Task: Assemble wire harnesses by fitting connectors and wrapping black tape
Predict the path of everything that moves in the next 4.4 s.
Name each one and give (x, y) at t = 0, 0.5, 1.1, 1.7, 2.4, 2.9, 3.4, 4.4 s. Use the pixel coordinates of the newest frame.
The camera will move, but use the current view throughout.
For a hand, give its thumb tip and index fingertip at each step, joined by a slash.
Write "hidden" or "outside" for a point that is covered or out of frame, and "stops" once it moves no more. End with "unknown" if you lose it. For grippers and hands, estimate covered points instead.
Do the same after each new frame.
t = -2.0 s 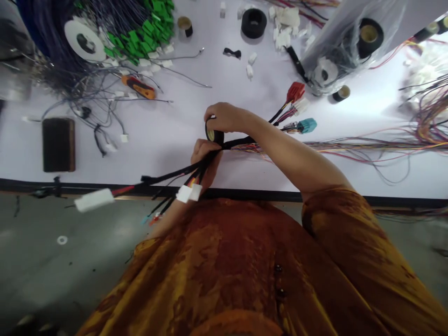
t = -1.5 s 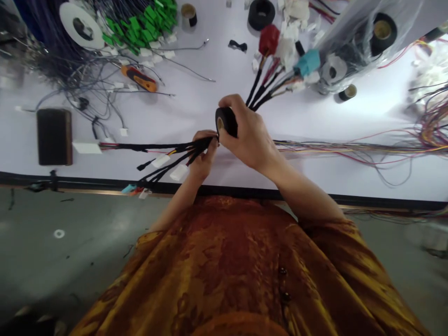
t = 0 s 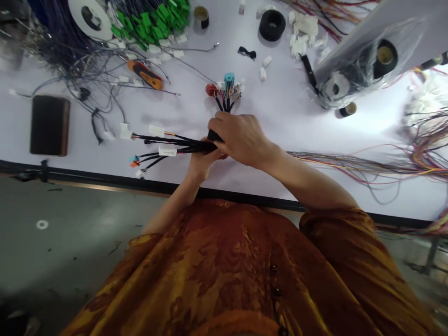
black-taped branched wire harness: (220, 147) (225, 148) (232, 159) (231, 164) (234, 168) (224, 157) (228, 158) (235, 160)
large black tape roll: (216, 136) (216, 142) (217, 150) (233, 159) (253, 169) (240, 170) (238, 165) hidden
left hand: (226, 147)/(218, 147) (216, 140)/(217, 146) (229, 167)/(229, 166) (223, 166)/(222, 165) (229, 158)/(241, 153) (224, 146)/(219, 144) unknown
right hand: (214, 142)/(212, 135) (228, 151)/(223, 147) (229, 153)/(233, 148) (235, 168)/(229, 162) (251, 162)/(238, 164) (237, 166)/(235, 161) (224, 167)/(232, 145) (230, 179)/(233, 165)

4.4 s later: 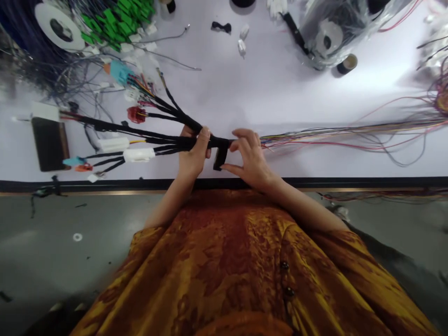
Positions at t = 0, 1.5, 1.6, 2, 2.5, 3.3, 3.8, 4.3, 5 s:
black-taped branched wire harness: (223, 143) (221, 131) (224, 133) (225, 138) (226, 143) (239, 147) (239, 146) (246, 144) (236, 144)
large black tape roll: hidden hidden hidden (258, 111) (270, 108) stops
small black tape roll: (346, 64) (346, 64) (346, 64) (346, 64) (346, 64) (346, 64) (318, 104) (257, 158) (241, 162)
left hand: (209, 127)/(205, 134) (233, 129)/(223, 126) (231, 126)/(221, 124) (223, 125)/(225, 121) (224, 157)/(226, 139) (241, 155)/(233, 157) (245, 151)/(240, 148) (244, 144)/(239, 144) (232, 147)/(232, 149)
right hand: (222, 163)/(224, 150) (234, 146)/(237, 152) unknown

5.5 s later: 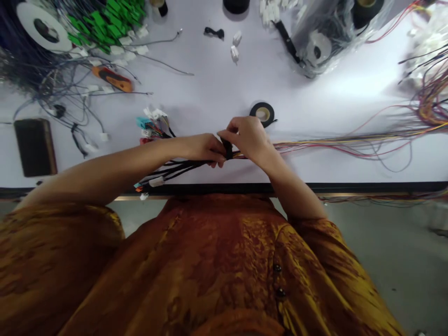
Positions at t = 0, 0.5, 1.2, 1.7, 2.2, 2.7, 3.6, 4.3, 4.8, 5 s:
black-taped branched wire harness: (231, 155) (231, 152) (229, 147) (233, 153) (248, 150) (247, 156) (264, 160) (270, 162) (271, 157) (270, 158)
small black tape roll: (227, 145) (231, 142) (227, 135) (255, 162) (247, 137) (276, 153) (264, 149) (278, 149) (300, 153) (292, 145)
left hand: (224, 163)/(220, 168) (224, 159)/(224, 162) (223, 153)/(221, 157) (226, 155)/(222, 157) (246, 159)/(240, 167) (243, 162)/(243, 161) (270, 162)/(257, 174) (274, 168)/(269, 169) (269, 162)/(265, 161) (275, 162)/(277, 161)
right hand: (220, 132)/(225, 134) (234, 158)/(233, 154) (238, 154)/(234, 154) (250, 163)/(247, 164) (257, 157)/(255, 143) (278, 167)/(270, 159) (264, 163)/(262, 160) (286, 169)/(280, 161) (306, 165)/(291, 161) (316, 153)/(302, 148)

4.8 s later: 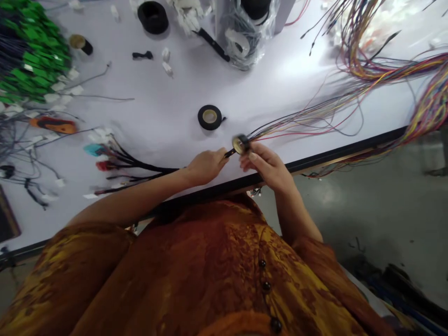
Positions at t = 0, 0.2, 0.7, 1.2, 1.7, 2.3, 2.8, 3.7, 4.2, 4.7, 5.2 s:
black-taped branched wire harness: (228, 154) (225, 155) (231, 149) (230, 149) (227, 147) (234, 143) (229, 138) (207, 154) hidden (356, 207) (342, 195)
small black tape roll: (241, 144) (231, 139) (236, 147) (233, 140) (241, 156) (242, 156) (251, 105) (256, 111) stops
left hand: (227, 159)/(226, 159) (228, 158)/(234, 156) (237, 152)/(234, 163) (235, 152)/(236, 159) (232, 149)/(227, 156) (241, 145)/(234, 152) (238, 144)/(233, 144) (124, 226)/(144, 218) (163, 230)/(174, 221) (167, 227)/(185, 208) (223, 182)/(220, 183)
right hand: (247, 153)/(240, 153) (252, 139)/(245, 138) (238, 156)/(237, 157) (248, 149)/(241, 149) (238, 158)/(235, 152) (236, 151)/(242, 154) (235, 107)/(244, 107) (173, 169)/(169, 166) unknown

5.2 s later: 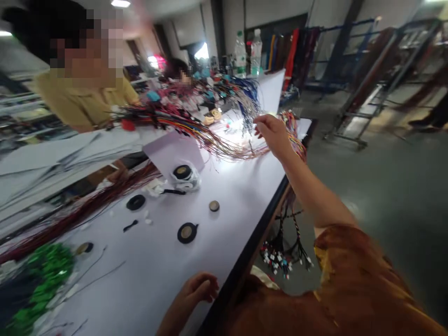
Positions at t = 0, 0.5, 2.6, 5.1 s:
unwrapped multicolored wire harness: hidden (145, 113) (132, 131) (190, 269)
bundle of loose colored wires: (196, 133) hidden (161, 82) (211, 118)
left hand: (213, 281)/(216, 285) (198, 273)/(206, 275) (133, 121)/(118, 111) (166, 290)/(166, 293)
right hand: (258, 127)/(255, 125) (149, 117)/(150, 114) (160, 84)/(156, 82) (227, 131)/(227, 126)

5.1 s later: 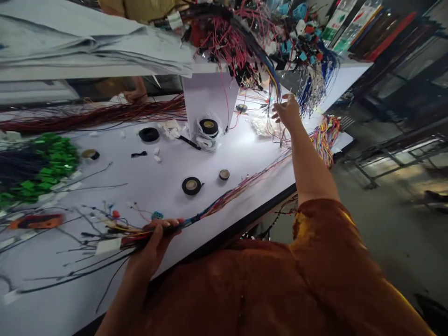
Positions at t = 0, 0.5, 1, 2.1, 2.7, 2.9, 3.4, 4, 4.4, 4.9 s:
unwrapped multicolored wire harness: (193, 219) (172, 227) (171, 227) (174, 215) (176, 219) (176, 220) (174, 223) (177, 215) (170, 210) (172, 210)
flat black strip: (190, 142) (190, 142) (190, 142) (181, 136) (186, 176) (183, 164) (186, 161) stops
bundle of loose colored wires: (273, 79) (263, 106) (255, 127) stops
left hand: (169, 226)/(166, 228) (148, 228)/(149, 233) (149, 232)/(148, 231) (163, 218)/(162, 221) (167, 226)/(161, 227) (168, 227)/(161, 228) (168, 226)/(162, 229) (161, 224)/(165, 223) (164, 210)/(167, 220) (166, 205)/(166, 228)

